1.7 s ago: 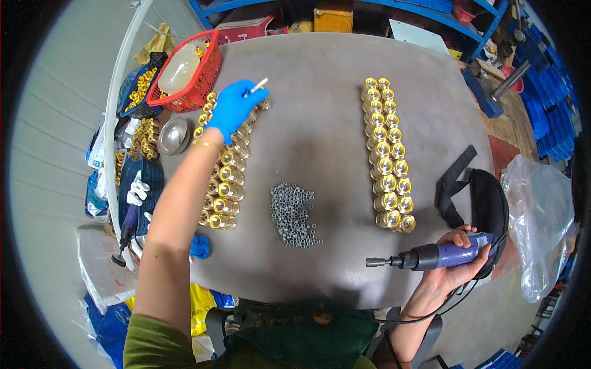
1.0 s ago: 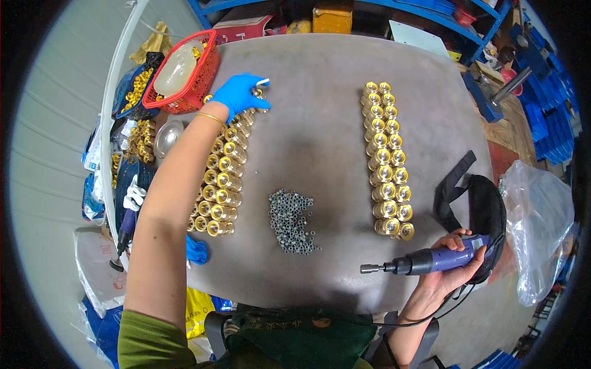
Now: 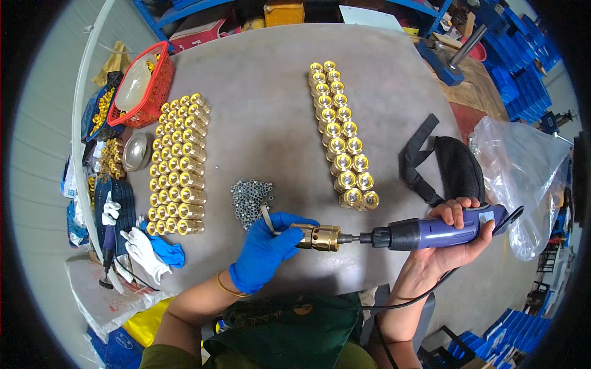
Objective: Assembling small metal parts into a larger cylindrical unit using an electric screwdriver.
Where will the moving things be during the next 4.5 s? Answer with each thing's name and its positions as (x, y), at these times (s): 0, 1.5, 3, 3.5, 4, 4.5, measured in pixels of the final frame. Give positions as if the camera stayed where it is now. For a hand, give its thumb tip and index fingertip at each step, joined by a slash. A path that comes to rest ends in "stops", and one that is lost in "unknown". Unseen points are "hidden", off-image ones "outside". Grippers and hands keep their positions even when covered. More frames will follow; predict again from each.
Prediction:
purple electric screwdriver: (432, 232) (414, 235) (496, 274) (453, 263) (447, 265) (461, 263)
thin metal rod tool: (268, 220) (294, 204) (324, 238) (274, 217) (276, 233) (283, 235)
brass cylinder valve: (317, 237) (309, 232) hidden (310, 238) (316, 255) (324, 250)
left hand: (300, 229)/(308, 223) (314, 238)/(310, 215) (318, 244)/(331, 225) (302, 244)/(302, 239) (301, 242)/(313, 247) (317, 256)/(315, 248)
right hand: (493, 225)/(477, 202) (401, 261)/(440, 209) (513, 299)/(529, 241) (518, 279)/(514, 239) (518, 276)/(506, 232) (519, 302)/(519, 208)

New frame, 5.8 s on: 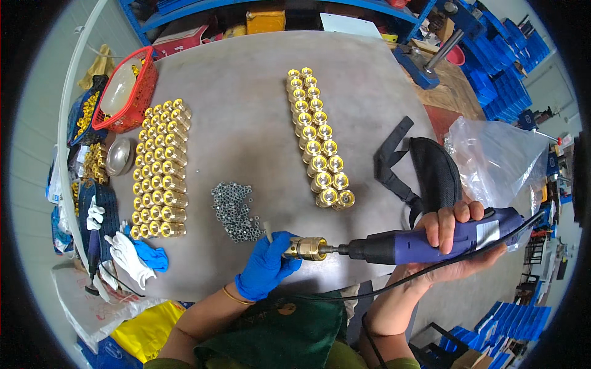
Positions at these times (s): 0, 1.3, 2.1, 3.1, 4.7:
purple electric screwdriver: (432, 244) (437, 236) (405, 247) (388, 230) (387, 227)
thin metal rod tool: (269, 233) (262, 52) (219, 182) (279, 241) (161, 223)
brass cylinder valve: (307, 248) (279, 82) stops
left hand: (298, 253)/(295, 242) (267, 62)/(266, 61) (224, 186)/(218, 180) (283, 252)/(295, 235) (168, 227)/(165, 230)
right hand: (504, 255)/(481, 209) (502, 246)/(484, 193) (480, 249)/(454, 200) (455, 218)/(428, 195) (448, 202)/(423, 183)

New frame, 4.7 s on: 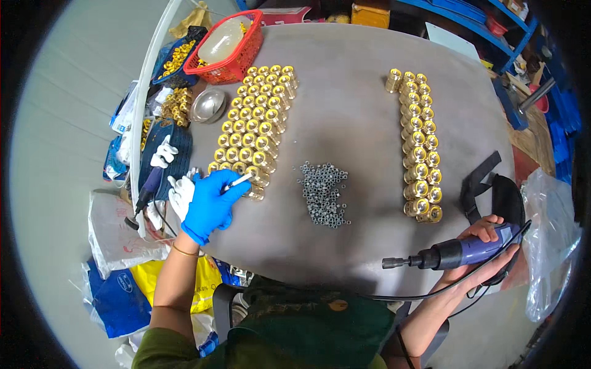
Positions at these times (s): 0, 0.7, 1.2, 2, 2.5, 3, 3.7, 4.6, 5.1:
purple electric screwdriver: (459, 252) (453, 255) (452, 259) (462, 260) (482, 260) (480, 263) (467, 260) (461, 257) (456, 255)
thin metal rod tool: (239, 181) (257, 197) (278, 223) (312, 225) (328, 151) (401, 73) (301, 154) (361, 225) (374, 230)
brass cylinder valve: (254, 193) (256, 202) (325, 244) (356, 249) (371, 182) (395, 86) stops
left hand: (247, 187)/(241, 189) (260, 213)/(261, 186) (310, 238)/(318, 231) (344, 237)/(351, 235) (361, 173)/(351, 132) (395, 91)/(389, 49) (305, 159)/(304, 149) (370, 239)/(379, 236) (373, 246)/(389, 236)
right hand: (516, 245)/(502, 219) (513, 246)/(498, 220) (519, 264)/(506, 230) (526, 271)/(512, 236) (535, 276)/(537, 236) (533, 274)/(530, 238) (529, 266)/(522, 230) (523, 271)/(512, 234) (515, 261)/(503, 232)

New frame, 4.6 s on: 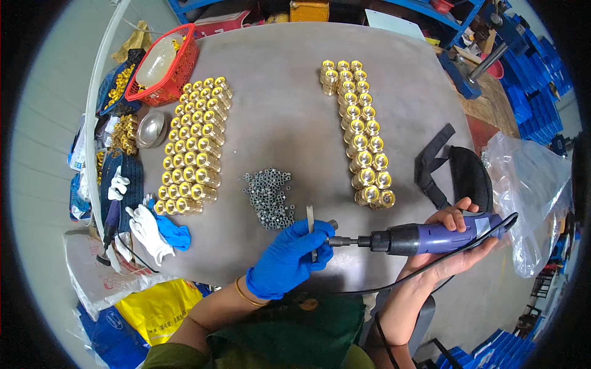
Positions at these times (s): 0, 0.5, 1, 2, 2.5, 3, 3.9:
thin metal rod tool: (310, 224) (324, 227) (264, 153) (262, 149) (193, 182) (209, 199) (260, 234)
brass cylinder valve: (203, 192) (203, 192) (203, 192) (203, 192) (203, 192) (210, 203) (310, 250)
left hand: (322, 237)/(331, 232) (325, 244)/(341, 230) (266, 161)/(265, 158) (265, 157)/(260, 152) (198, 189)/(193, 187) (216, 212)/(211, 187) (297, 246)/(303, 234)
right hand: (498, 241)/(477, 206) (487, 232)/(467, 205) (483, 229)/(464, 205) (485, 223)/(462, 199) (483, 215)/(458, 193) (480, 216)/(457, 194) (501, 246)/(480, 212)

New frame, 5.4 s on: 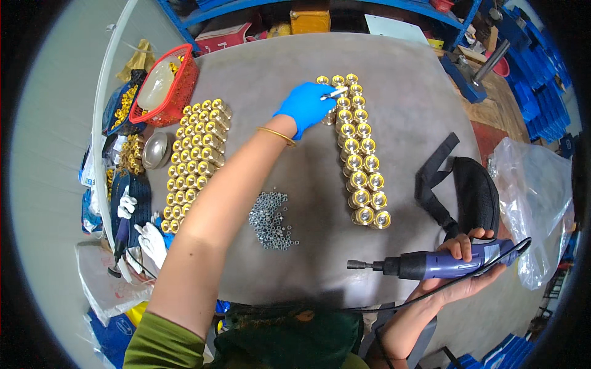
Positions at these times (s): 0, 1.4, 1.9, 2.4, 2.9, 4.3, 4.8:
purple electric screwdriver: (432, 265) (417, 257) (418, 254) (415, 255) (413, 255) (405, 257) (411, 260)
thin metal rod tool: (335, 92) (311, 255) (266, 200) (257, 180) (257, 179) (216, 218) (251, 252)
brass cylinder valve: (186, 217) (186, 217) (186, 217) (186, 217) (186, 217) (234, 229) (295, 272)
left hand: (331, 109)/(332, 86) (313, 264)/(329, 253) (269, 210)/(268, 199) (254, 190)/(252, 187) (258, 187)/(255, 183) (236, 224)/(235, 204) (283, 262)/(291, 255)
right hand: (502, 268)/(493, 231) (488, 255)/(468, 225) (482, 249)/(463, 224) (478, 246)/(459, 219) (479, 242)/(457, 220) (481, 244)/(457, 216) (492, 257)/(470, 225)

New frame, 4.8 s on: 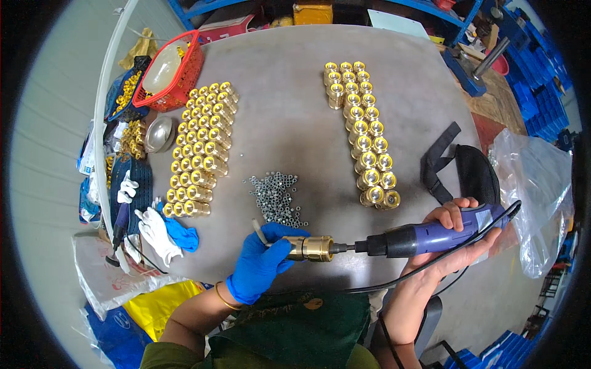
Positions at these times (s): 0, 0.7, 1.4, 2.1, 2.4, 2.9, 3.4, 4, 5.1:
purple electric screwdriver: (421, 237) (424, 231) (449, 238) (433, 237) (435, 241) (428, 236) (426, 232) (421, 230) (418, 232)
thin metal rod tool: (260, 232) (270, 229) (343, 87) (261, 163) (263, 164) (322, 227) (278, 192) (247, 167) (243, 164)
brass cylinder valve: (309, 248) (318, 239) (337, 102) (337, 107) stops
left hand: (294, 242)/(301, 236) (298, 229)/(304, 224) (343, 109)/(326, 62) (267, 168)/(263, 159) (266, 170)/(264, 166) (327, 239)/(342, 228) (279, 202)/(283, 192) (244, 177)/(243, 178) (241, 174)/(239, 173)
right hand: (499, 232)/(477, 201) (500, 228)/(476, 199) (509, 241)/(498, 207) (505, 232)/(485, 197) (505, 237)/(486, 204) (495, 233)/(474, 206) (486, 223)/(468, 199) (485, 216)/(463, 194) (482, 214)/(460, 193)

